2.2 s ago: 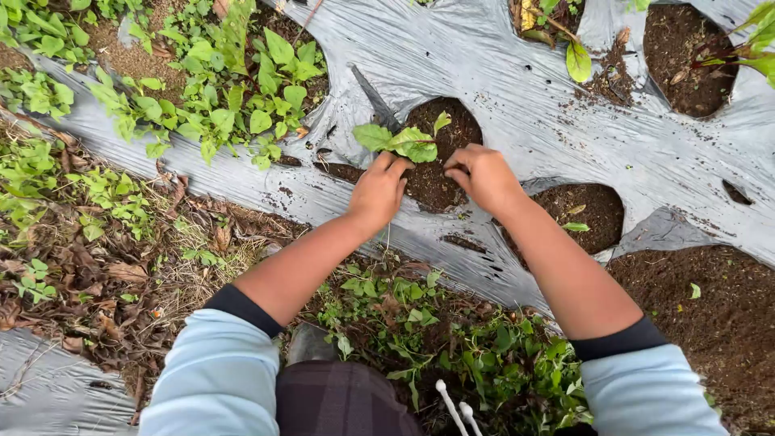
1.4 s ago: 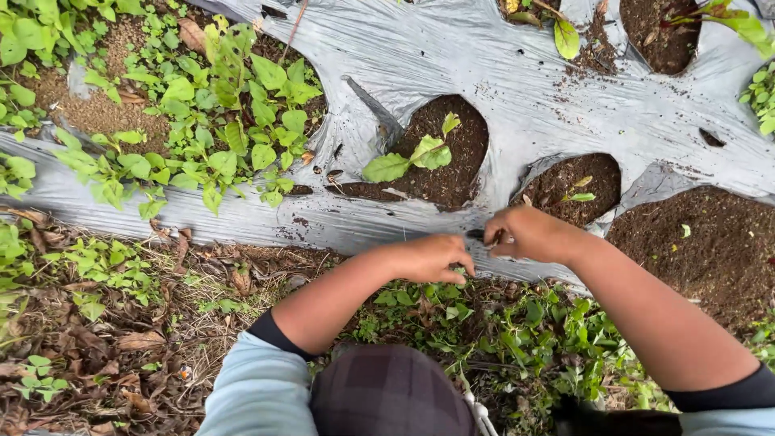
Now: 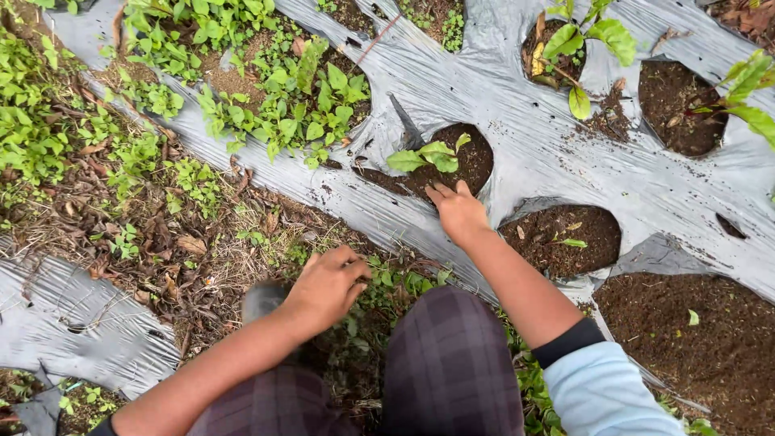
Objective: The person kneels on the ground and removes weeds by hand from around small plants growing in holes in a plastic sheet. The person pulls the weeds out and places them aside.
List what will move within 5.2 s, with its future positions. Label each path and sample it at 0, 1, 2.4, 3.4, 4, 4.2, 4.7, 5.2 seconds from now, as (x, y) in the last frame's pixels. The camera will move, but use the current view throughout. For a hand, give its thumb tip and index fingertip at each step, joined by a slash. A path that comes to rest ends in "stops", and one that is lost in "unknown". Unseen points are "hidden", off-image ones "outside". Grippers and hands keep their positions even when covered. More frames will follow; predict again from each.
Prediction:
long thin reddish twig: (378, 40) (378, 40) (378, 40) (338, 40) outside outside hidden hidden
green weed sprig: hidden (290, 104) (245, 102) (297, 158) (213, 226) (180, 196) hidden hidden
small broad-leaved weed: hidden hidden hidden hidden hidden hidden (322, 103) (328, 118)
left hand: (361, 286)/(367, 278) (314, 138)/(315, 124) (247, 116)/(251, 119) (278, 156)/(289, 156) (228, 212)/(224, 198) (204, 219)/(198, 200) (245, 158)/(247, 143) (281, 140)/(282, 117)
right hand: (447, 207)/(429, 192) (340, 137)/(337, 132) (329, 127)/(327, 120) (310, 119)/(314, 118) (145, 162)/(147, 154) (131, 192)/(124, 155) (275, 140)/(279, 121) (303, 119)/(309, 115)

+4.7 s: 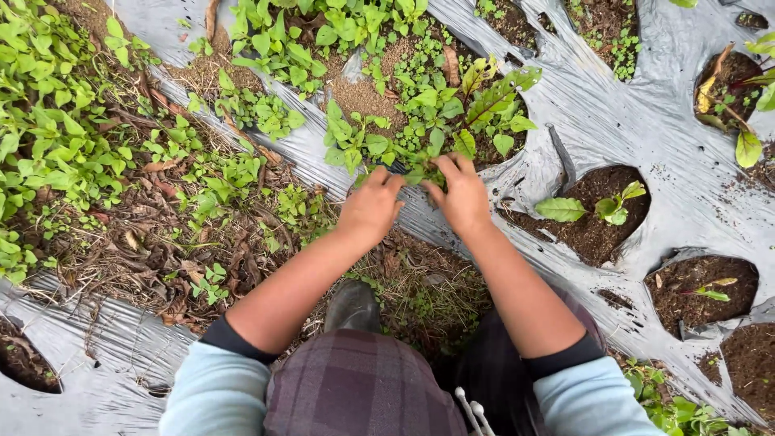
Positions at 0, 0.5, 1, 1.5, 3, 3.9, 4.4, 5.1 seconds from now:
small broad-leaved weed: (499, 143) (492, 156) (563, 193) (436, 266) stops
large bunch of leafy weeds: hidden (516, 122) (516, 122) (516, 122) (516, 122) (515, 120) (577, 125) (576, 93)
left hand: (399, 204)/(399, 185) (435, 180)/(441, 154) (437, 177)/(441, 169) (450, 187)/(452, 182) (425, 152)/(421, 148) (414, 155)/(418, 148) (435, 163)/(444, 153) (413, 141)/(411, 132)
right hand: (427, 180)/(433, 157) (469, 159)/(474, 153) (538, 188)/(541, 180) (481, 193)/(481, 185) (462, 157)/(464, 143) (498, 138)/(512, 130) (547, 126)/(551, 127) (545, 110)/(537, 117)

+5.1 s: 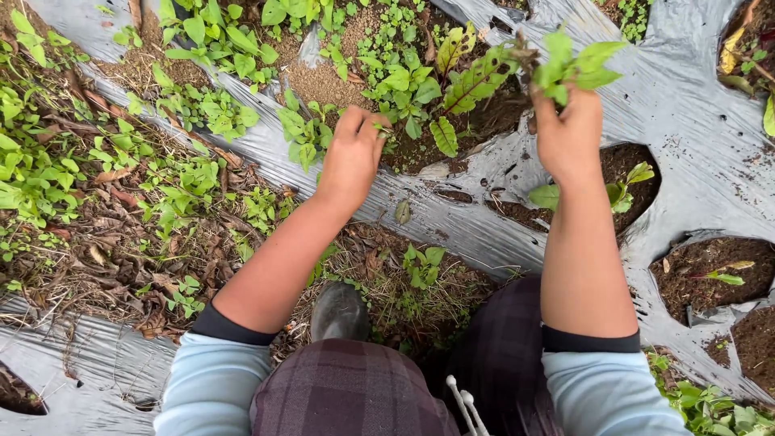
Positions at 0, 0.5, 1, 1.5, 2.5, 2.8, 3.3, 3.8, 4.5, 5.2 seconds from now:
large bunch of leafy weeds: (572, 69) (519, 86) (487, 74) (439, 66) (469, 85) (528, 68) (505, 83) (483, 115) (505, 94) (417, 322)
small weeds with a dead leaf: hidden hidden hidden hidden (412, 101) (415, 123) (408, 121) (417, 115) (376, 119) (397, 278)
left hand: (383, 135)/(381, 124) (378, 100)/(381, 81) (393, 102)/(413, 35) (379, 82)/(408, 69) (392, 127)/(415, 78) (402, 133)/(430, 100) (397, 103)/(412, 97) (434, 74)/(414, 51) (361, 111)/(370, 91) (409, 182)/(419, 165)
right hand: (535, 89)/(526, 99) (497, 102)/(494, 88) (468, 65)/(483, 54) (436, 48)/(451, 33) (462, 86)/(471, 64) (496, 99)/(503, 74) (475, 105)/(477, 78) (484, 130)/(482, 103) (472, 99)/(490, 96) (452, 217)/(442, 212)

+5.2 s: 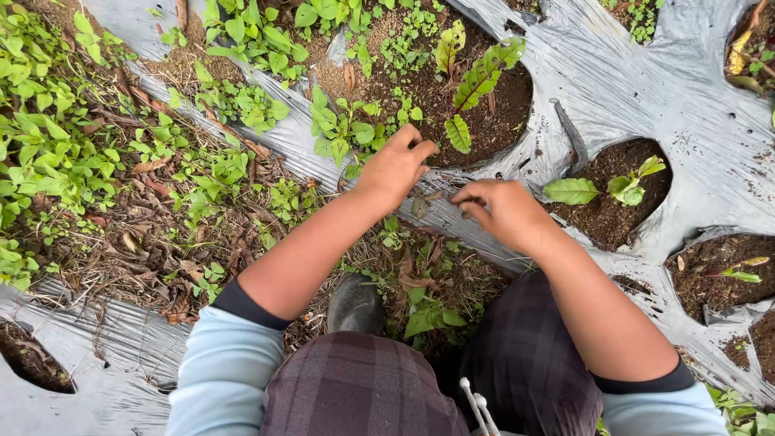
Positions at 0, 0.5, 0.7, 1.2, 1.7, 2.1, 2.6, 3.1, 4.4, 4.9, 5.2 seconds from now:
dry brown leaf with weed scraps: hidden hidden hidden hidden hidden (469, 84) (492, 142) (486, 142) (484, 119) (582, 177) (446, 271)
left hand: (423, 172)/(433, 156) (422, 163)/(422, 157) (437, 162)/(440, 151) (410, 168)/(433, 145) (406, 135)/(408, 120) (391, 99)/(392, 84) (430, 160)/(436, 147) (439, 175)/(448, 166) (479, 166)/(482, 153) (502, 201)/(502, 199) (415, 248)/(424, 237)
right hand: (464, 205)/(455, 201) (481, 118)/(483, 111) (498, 79)/(498, 72) (448, 90)/(448, 63) (516, 64)/(513, 52) (485, 67)/(474, 63) (513, 127)/(509, 122) (495, 130)/(485, 122) (484, 105)/(480, 95) (548, 173)/(549, 163) (468, 267)/(452, 254)

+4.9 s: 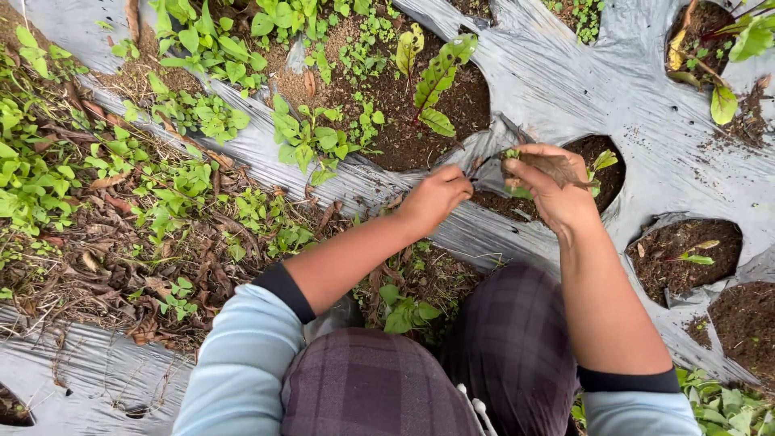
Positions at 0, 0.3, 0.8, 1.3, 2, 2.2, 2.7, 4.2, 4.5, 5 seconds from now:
dry brown leaf with weed scraps: (545, 171) (421, 269) (421, 269) (421, 269) (421, 269) (421, 269) (421, 269) hidden hidden hidden
small bunch of tiny weeds: hidden (365, 123) (365, 123) (383, 135) (368, 117) (382, 120) (385, 116) (368, 121) (397, 163) (388, 154)
clump of pointed-leaf weeds: (309, 136) (309, 136) (309, 136) (309, 136) (297, 121) (293, 123) (282, 125) (306, 171) (289, 138) (308, 81)
left hand: (466, 196)/(467, 194) (383, 246)/(392, 235) (333, 173)/(334, 165) (347, 151)/(341, 120) (331, 143)/(326, 131) (327, 146)/(322, 135) (273, 139)/(269, 128) (309, 180)/(309, 169) (291, 145)/(293, 135) (304, 106)/(297, 91)
right hand: (507, 166)/(507, 156) (435, 261)/(420, 249) (373, 155)/(375, 144) (381, 148)/(387, 140) (362, 120)/(361, 106) (369, 123)/(366, 117) (360, 122)/(359, 113) (343, 131)/(347, 122) (386, 159)/(381, 147) (374, 161)/(365, 151)

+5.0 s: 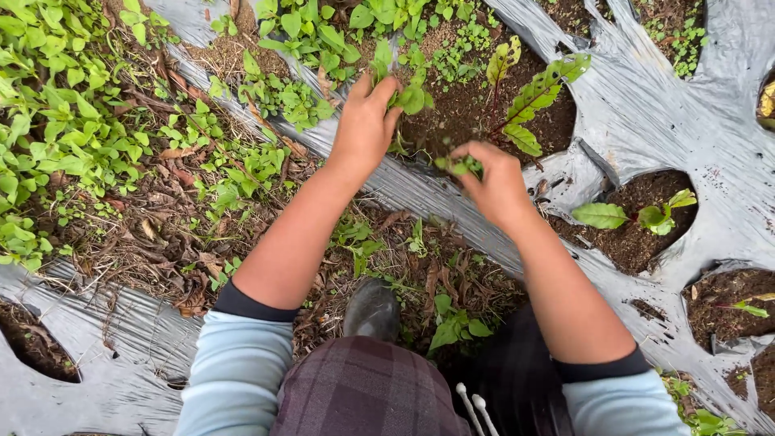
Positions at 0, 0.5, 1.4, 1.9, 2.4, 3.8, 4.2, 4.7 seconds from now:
small bunch of tiny weeds: (460, 165) (448, 242) stops
clump of pointed-leaf weeds: (400, 82) (385, 106) (406, 249) stops
left hand: (399, 109)/(397, 93) (390, 127)/(386, 115) (450, 143)/(455, 137) (445, 110)/(441, 106) (445, 95)/(461, 71) (423, 79)/(422, 66) (411, 69)/(421, 47) (421, 69)/(434, 45)
right hand: (458, 173)/(451, 162) (422, 150)/(430, 131) (547, 144)/(541, 142) (486, 103)/(489, 89) (490, 85)/(493, 70) (484, 42)/(486, 38) (473, 58)/(474, 53) (482, 72)/(481, 65)

